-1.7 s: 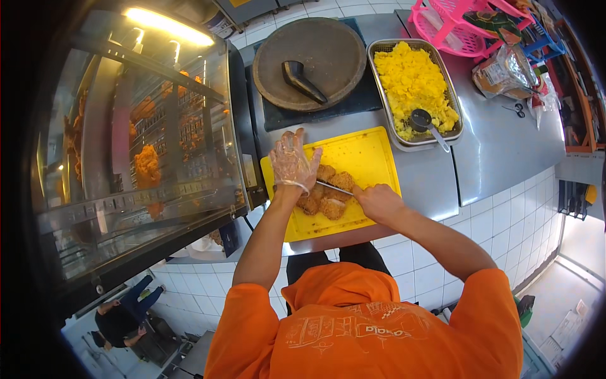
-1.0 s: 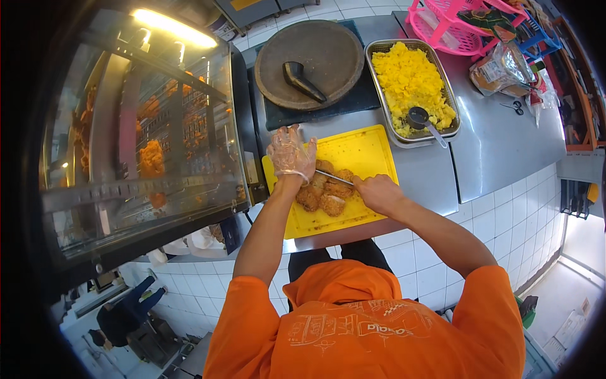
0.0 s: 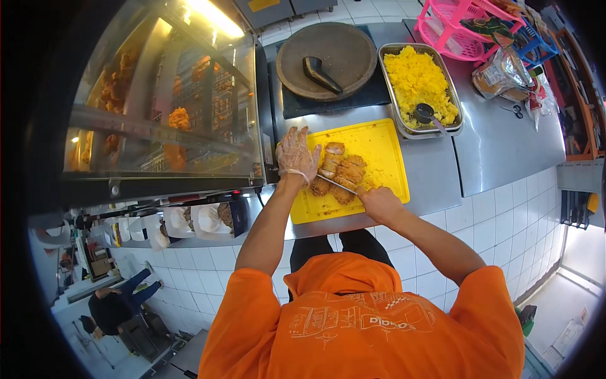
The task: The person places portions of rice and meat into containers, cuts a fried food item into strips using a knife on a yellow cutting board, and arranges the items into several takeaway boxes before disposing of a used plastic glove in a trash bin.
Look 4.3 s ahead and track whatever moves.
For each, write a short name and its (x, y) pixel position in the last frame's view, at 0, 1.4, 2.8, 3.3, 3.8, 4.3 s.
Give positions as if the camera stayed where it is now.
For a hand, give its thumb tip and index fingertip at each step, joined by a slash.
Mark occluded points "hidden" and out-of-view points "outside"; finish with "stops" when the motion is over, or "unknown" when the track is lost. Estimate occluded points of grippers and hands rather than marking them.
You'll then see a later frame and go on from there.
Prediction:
large knife with yellow handle: (343, 187) (395, 209) (366, 236) (331, 240) (284, 252) (311, 259)
breaded fried cutlet: (348, 178) (353, 181) (187, 257) (132, 238) (142, 232) (142, 232)
clear plastic glove: (297, 157) (324, 184) (205, 251) (143, 234) (143, 230) (233, 243)
left hand: (319, 145)/(308, 125) (341, 206)/(360, 167) (217, 243)/(210, 228) (142, 222)/(145, 223) (146, 220)/(148, 221) (267, 263)/(272, 224)
right hand: (370, 199)/(369, 193) (394, 225)/(395, 234) (383, 226)/(385, 230) (365, 225)/(366, 230) (329, 240)/(329, 247) (315, 264)/(314, 271)

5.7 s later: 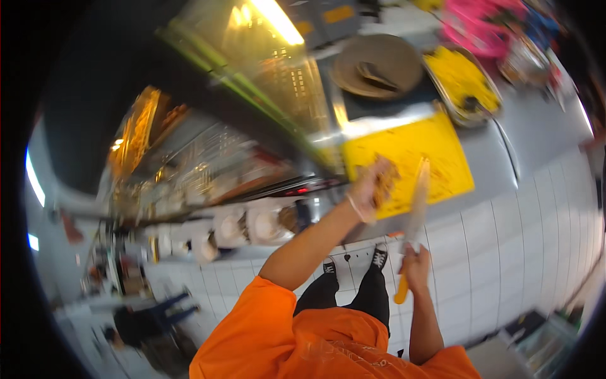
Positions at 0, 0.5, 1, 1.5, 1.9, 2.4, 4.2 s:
large knife with yellow handle: (414, 227) (438, 166) (404, 189) (404, 189) (404, 189) (404, 189) hidden
breaded fried cutlet: (383, 182) (194, 271) (180, 233) (181, 235) (168, 244) (168, 244) hidden
clear plastic glove: (371, 189) (167, 291) (151, 249) (151, 249) (170, 290) outside (566, 323)
left hand: (387, 158)/(394, 168) (186, 261)/(194, 261) (181, 228)/(180, 229) (179, 232)/(179, 231) (220, 260)/(221, 253) (350, 360)/(368, 341) (562, 222)/(556, 217)
right hand: (410, 243)/(406, 251) (450, 173)/(459, 163) (439, 217)/(447, 214) (365, 239)/(367, 232) (231, 304)/(228, 291) (401, 329)/(400, 333) (554, 329)/(553, 329)

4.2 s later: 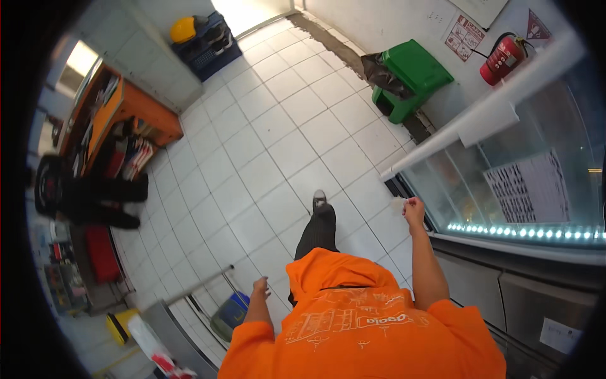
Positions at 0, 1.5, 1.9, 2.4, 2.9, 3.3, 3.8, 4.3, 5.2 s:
clear plastic glove: (400, 205) hidden (432, 16) (432, 16) (432, 16) hidden hidden hidden hidden
black trash bag: (383, 76) (391, 54) (413, 39) (419, 52) (420, 38) (417, 42) (409, 46) (389, 80) hidden
left hand: (268, 276)/(267, 279) (369, 65)/(372, 64) (387, 42)/(388, 43) (391, 36)/(393, 38) (390, 37)/(392, 33) (392, 37)/(392, 35) (375, 40)/(376, 42) (380, 53)/(381, 50) (394, 232)/(393, 229)
right hand: (407, 200)/(408, 202) (396, 106)/(394, 107) (382, 64)/(381, 65) (381, 68)/(383, 71) (400, 75)/(406, 76) (376, 57)/(380, 59) (383, 81)/(387, 85) (334, 136)/(334, 142) (279, 281)/(278, 281)

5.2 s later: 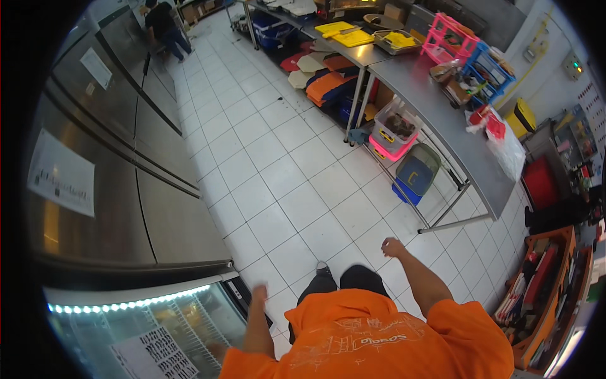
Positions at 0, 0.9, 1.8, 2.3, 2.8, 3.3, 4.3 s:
blue cloth: (358, 136) (347, 134) (251, 93) (227, 73) (249, 83) (287, 79) (331, 117)
left hand: (267, 288)/(268, 289) (323, 181)/(318, 188) (247, 115)/(257, 119) (231, 82)/(248, 79) (248, 85)/(257, 90) (286, 81)/(290, 87) (322, 135)/(325, 143)
right hand: (382, 247)/(383, 245) (358, 161)/(358, 161) (259, 114)/(263, 123) (236, 88)/(241, 72) (249, 102)/(249, 97) (288, 87)/(289, 89) (329, 143)/(334, 141)

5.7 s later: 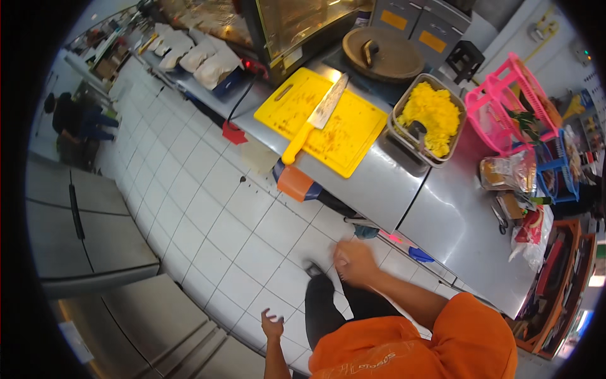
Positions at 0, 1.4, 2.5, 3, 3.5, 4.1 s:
small black scoop: (418, 132) (421, 128) (429, 118) (234, 79) (228, 71) (427, 135)
left hand: (285, 318)/(273, 310) (388, 133)/(387, 128) (380, 133)/(381, 127) (210, 123)/(215, 117) (203, 130)/(210, 128) (378, 126)/(376, 123)
right hand: (348, 251)/(347, 247) (434, 145)/(425, 147) (444, 136)/(436, 140) (257, 88)/(252, 94) (240, 85)/(238, 82) (421, 154)/(422, 156)

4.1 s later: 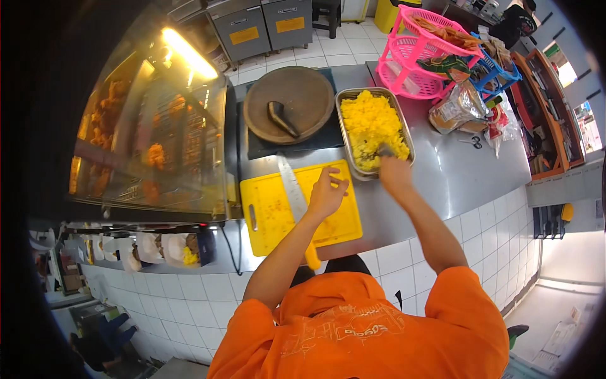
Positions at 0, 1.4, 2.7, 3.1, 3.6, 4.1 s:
small black scoop: (384, 152) (385, 151) (161, 243) (199, 244) (397, 142) (368, 141)
left hand: (348, 181)/(341, 176) (354, 174)/(349, 169) (236, 345)/(236, 339) (243, 314)/(244, 305) (354, 180)/(346, 173) (355, 171)/(348, 166)
right hand: (389, 165)/(391, 165) (405, 149)/(400, 156) (172, 244)/(168, 240) (218, 245)/(213, 250) (397, 158)/(398, 159) (380, 165)/(379, 161)

